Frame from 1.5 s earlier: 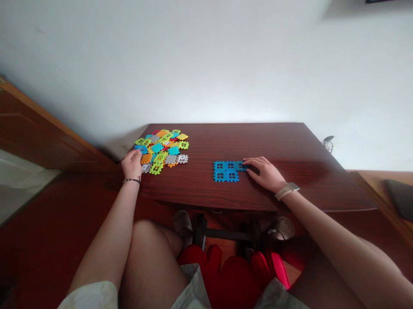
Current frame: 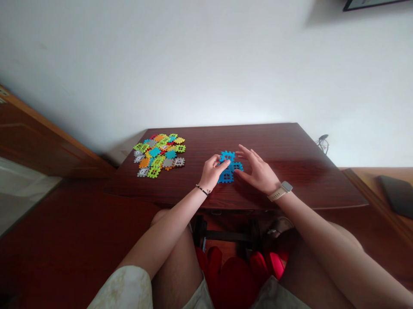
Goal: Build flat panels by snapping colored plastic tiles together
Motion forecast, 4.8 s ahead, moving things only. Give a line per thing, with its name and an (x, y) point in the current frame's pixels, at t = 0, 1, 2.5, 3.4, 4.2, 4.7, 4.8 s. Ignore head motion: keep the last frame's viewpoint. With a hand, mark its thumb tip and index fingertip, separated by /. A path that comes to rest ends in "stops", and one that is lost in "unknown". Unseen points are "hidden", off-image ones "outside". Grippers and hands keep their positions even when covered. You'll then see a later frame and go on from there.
blue plastic tile: (227, 158) (239, 170) (239, 175) stops
left hand: (231, 161)/(226, 163) (234, 185)/(236, 164) (234, 185)/(236, 166) (234, 179)/(235, 165) (236, 178)/(233, 165) stops
right hand: (237, 170)/(239, 145) (241, 178)/(241, 165) (241, 182)/(239, 170) stops

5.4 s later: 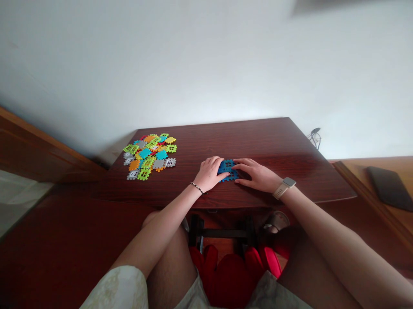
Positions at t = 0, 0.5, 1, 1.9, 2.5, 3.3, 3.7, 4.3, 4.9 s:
blue plastic tile: (232, 175) (232, 176) (230, 178) hidden hidden (231, 177) (231, 170) (237, 160) (250, 156)
blue tile panel: (223, 169) (223, 169) (222, 170) (223, 171) (220, 172) (219, 172) (218, 165) (225, 155) (238, 151)
left hand: (228, 173)/(225, 161) (227, 173)/(226, 161) (225, 171)/(224, 157) (223, 168)/(226, 163) (221, 166)/(223, 158) (208, 184)/(209, 159) (205, 175)/(206, 154) (208, 159)/(205, 148) (222, 152)/(219, 147)
right hand: (236, 181)/(230, 170) (235, 181)/(228, 170) (231, 183)/(225, 171) (231, 182)/(222, 179) (231, 183)/(219, 175) (230, 182)/(226, 156) (231, 174)/(227, 148) (239, 158)/(240, 147) (251, 154)/(253, 147)

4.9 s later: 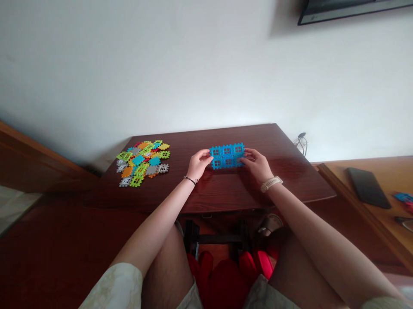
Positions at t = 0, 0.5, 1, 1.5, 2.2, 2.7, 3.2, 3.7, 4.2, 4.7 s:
blue plastic tile: (238, 160) (254, 152) (265, 148) stops
blue tile panel: (227, 156) (243, 147) (256, 145) stops
left hand: (213, 157)/(210, 152) (229, 147)/(228, 141) (241, 147)/(240, 141) (244, 149)/(243, 142) (244, 152)/(246, 144) (216, 167)/(220, 159) (210, 177)/(210, 167) (210, 176)/(210, 168) (210, 177)/(210, 167) (199, 174)/(201, 165)
right hand: (240, 159)/(242, 152) (256, 149)/(258, 142) (269, 146)/(271, 139) (272, 146)/(272, 140) (271, 146)/(271, 140) (233, 161)/(230, 154) (216, 175)/(213, 166) stops

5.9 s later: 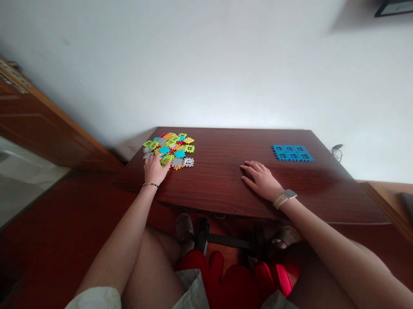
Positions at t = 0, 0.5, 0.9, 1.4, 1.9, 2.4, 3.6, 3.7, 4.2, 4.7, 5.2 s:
lime green plastic tile: (166, 160) (170, 154) (190, 151) (221, 155) (240, 163) (240, 166) (239, 169) (239, 171) stops
left hand: (169, 162)/(164, 156) (173, 159)/(167, 147) (191, 157)/(190, 144) (218, 161)/(223, 145) (238, 169)/(243, 152) (239, 172)/(245, 154) (232, 174)/(238, 158) (232, 175)/(237, 160) (230, 175)/(236, 164) (229, 175)/(235, 164) (206, 173)/(210, 162)
right hand: (243, 177)/(240, 167) (243, 177)/(240, 167) (243, 177)/(240, 167) (243, 177)/(240, 167) (250, 173)/(252, 152) (248, 173)/(246, 163) (246, 175)/(245, 169) (245, 176)/(244, 170) stops

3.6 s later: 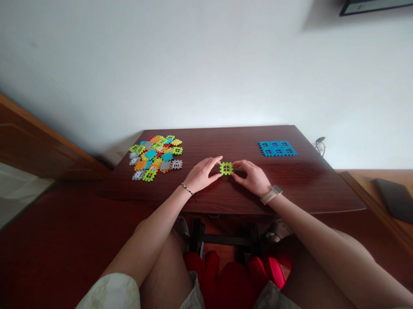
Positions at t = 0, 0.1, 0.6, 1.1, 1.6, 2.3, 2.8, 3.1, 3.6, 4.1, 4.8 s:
lime green plastic tile: (149, 175) (149, 175) (149, 175) (149, 175) (149, 175) (149, 175) (149, 174) (156, 169) (183, 168) (199, 167) (196, 182)
left hand: (220, 174)/(224, 158) (220, 175)/(224, 159) (219, 174)/(224, 163) (218, 174)/(223, 163) (195, 174)/(198, 163) (154, 178)/(147, 167) (153, 177)/(148, 166) (160, 175)/(158, 159) (183, 174)/(187, 157) (194, 172)/(205, 152) (197, 181)/(202, 170)

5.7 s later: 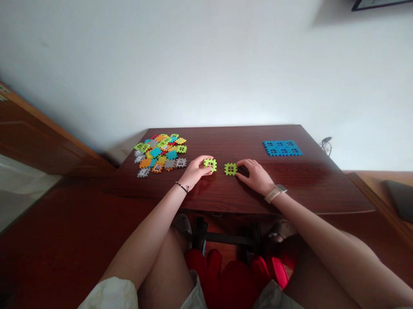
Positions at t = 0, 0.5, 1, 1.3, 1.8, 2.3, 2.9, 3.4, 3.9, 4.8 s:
lime green plastic tile: (230, 169) (232, 168) (237, 162) stops
lime green plastic tile: (210, 165) (220, 167) (223, 163) stops
left hand: (213, 169)/(213, 159) (224, 175)/(223, 163) (228, 170)/(226, 158) (228, 168)/(227, 156) (230, 168)/(230, 157) (231, 167)/(230, 158) (231, 166)/(230, 158) (231, 166)/(231, 159) (232, 166)/(231, 159) (232, 162)/(230, 161)
right hand: (237, 173)/(236, 169) (238, 172)/(238, 167) (238, 166)/(239, 163) (237, 163)/(238, 160) (237, 163)/(238, 160) (237, 163)/(237, 160) stops

